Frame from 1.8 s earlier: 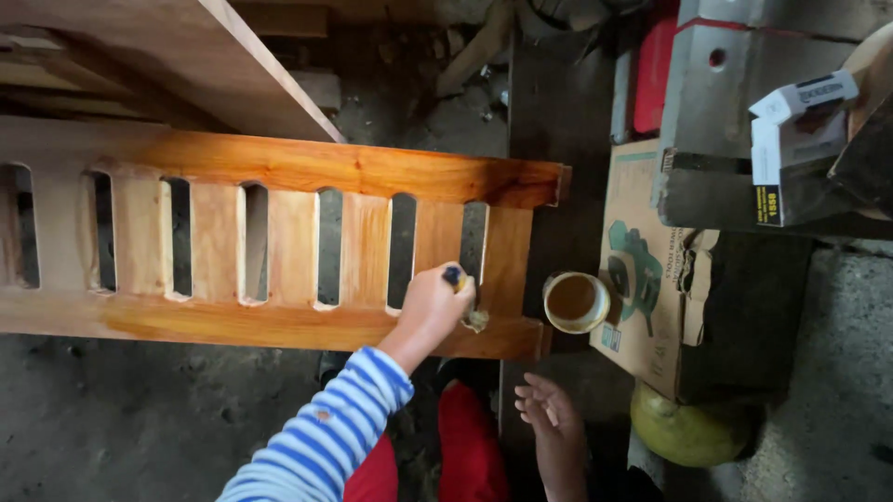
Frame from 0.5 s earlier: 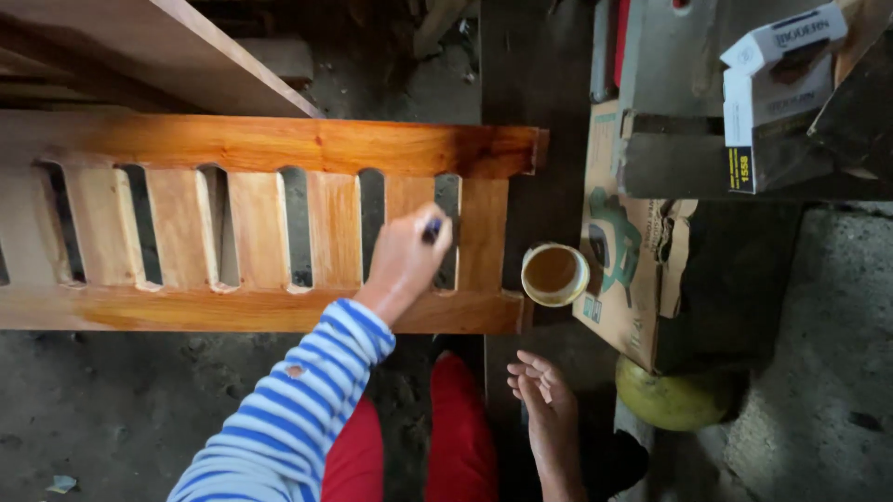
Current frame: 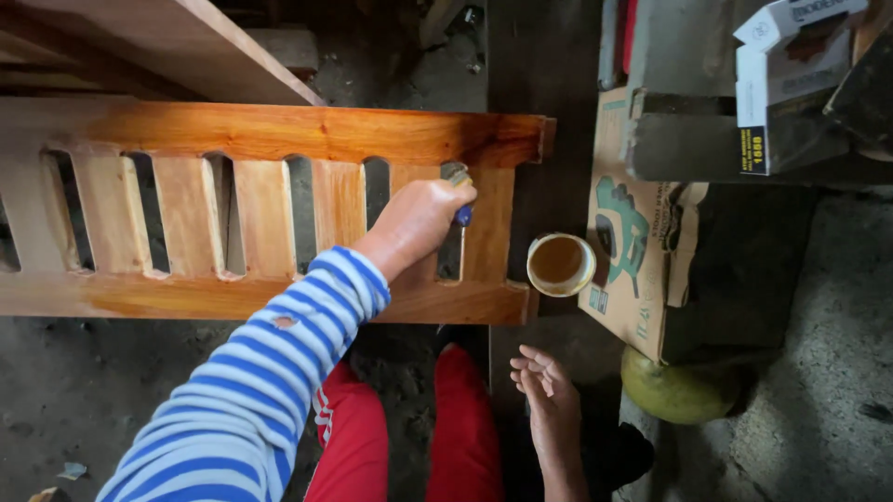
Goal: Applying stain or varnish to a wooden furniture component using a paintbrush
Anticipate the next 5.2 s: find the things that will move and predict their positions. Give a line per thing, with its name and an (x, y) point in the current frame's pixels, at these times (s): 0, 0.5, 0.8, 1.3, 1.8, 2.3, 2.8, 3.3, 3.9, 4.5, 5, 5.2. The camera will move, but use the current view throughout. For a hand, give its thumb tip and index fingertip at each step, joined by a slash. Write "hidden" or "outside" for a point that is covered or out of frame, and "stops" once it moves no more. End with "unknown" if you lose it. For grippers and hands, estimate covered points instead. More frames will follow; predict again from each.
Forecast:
paintbrush with blue and yellow handle: (462, 194) (375, 205) (335, 215) (353, 253) (343, 281) (310, 248) (324, 312) (334, 178) (302, 245) (315, 267) (347, 233) (365, 160)
left hand: (455, 215)/(455, 216) (386, 215)/(387, 207) (336, 208)/(338, 208) (363, 254)/(363, 249) (347, 277)/(349, 279) (318, 258)/(324, 234) (321, 336)/(326, 336) (332, 188)/(339, 188) (306, 251)/(316, 247) (317, 285)/(324, 274) (362, 237)/(350, 241) (371, 168)/(354, 169)
right hand: (528, 369)/(523, 350) (518, 372)/(514, 355) (500, 372)/(495, 354) (476, 372)/(473, 355) (461, 372)/(455, 353) (446, 376)/(444, 357) (458, 390)/(455, 369) (439, 396)/(435, 377) (404, 367)/(407, 345) (391, 355)/(397, 333) (436, 378)/(438, 356) (439, 380)/(442, 358)

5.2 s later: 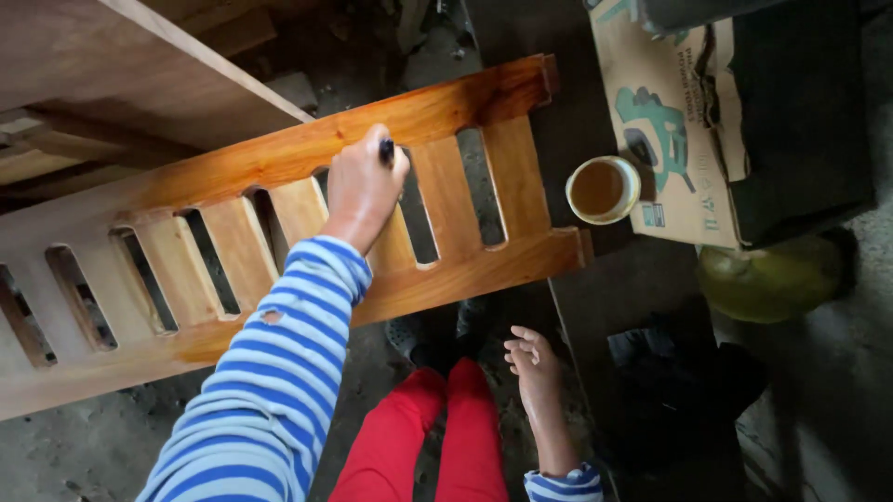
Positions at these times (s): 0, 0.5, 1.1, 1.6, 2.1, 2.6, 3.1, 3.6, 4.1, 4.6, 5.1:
paintbrush with blue and yellow handle: (386, 149) (442, 204) (416, 273) (417, 230) (428, 124) (422, 225) (379, 243) (374, 219) (383, 199) (356, 194) (404, 180)
left hand: (394, 156)/(379, 161) (434, 215)/(431, 219) (434, 290)/(415, 296) (421, 230)/(411, 225) (410, 141)/(413, 137) (421, 231)/(425, 229) (375, 233)/(374, 237) (382, 210)/(379, 220) (380, 192)/(383, 196) (362, 195)/(361, 194) (416, 202)/(415, 179)
right hand: (516, 351)/(513, 330) (514, 348)/(511, 328) (506, 349)/(506, 328) (509, 355)/(507, 334) (510, 352)/(505, 334) (503, 353)/(499, 334) (507, 347)/(503, 327) (496, 341)/(492, 322) (482, 336)/(478, 318) (503, 336)/(500, 318) (512, 335)/(509, 318)

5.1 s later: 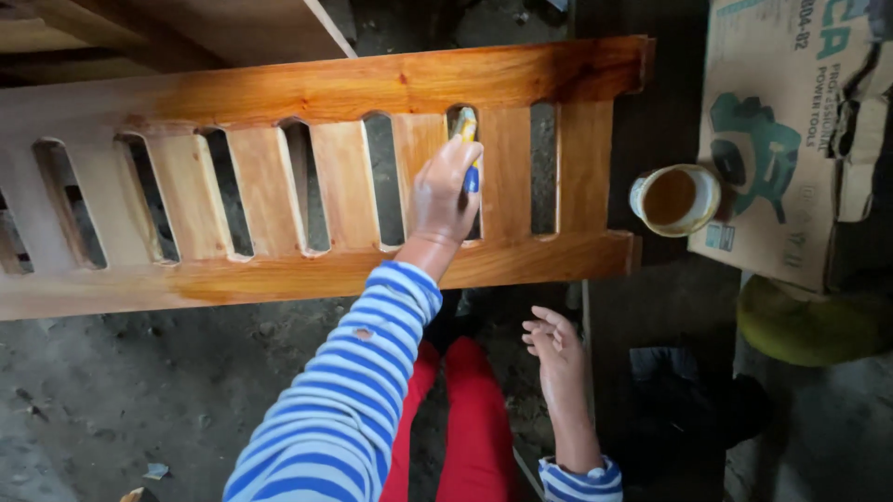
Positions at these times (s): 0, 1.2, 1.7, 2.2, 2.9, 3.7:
paintbrush with blue and yellow handle: (467, 145) (388, 83) (578, 48) (298, 74) (484, 52) (440, 75)
left hand: (475, 172)/(480, 146) (402, 72)/(400, 73) (583, 50)/(584, 49) (319, 65)/(311, 70) (494, 51)/(490, 42) (450, 77)/(449, 71)
right hand: (538, 331)/(535, 312) (508, 341)/(492, 324) (451, 322)/(435, 322) (454, 314)/(442, 319) (431, 289)/(427, 285) (456, 295)/(450, 295)

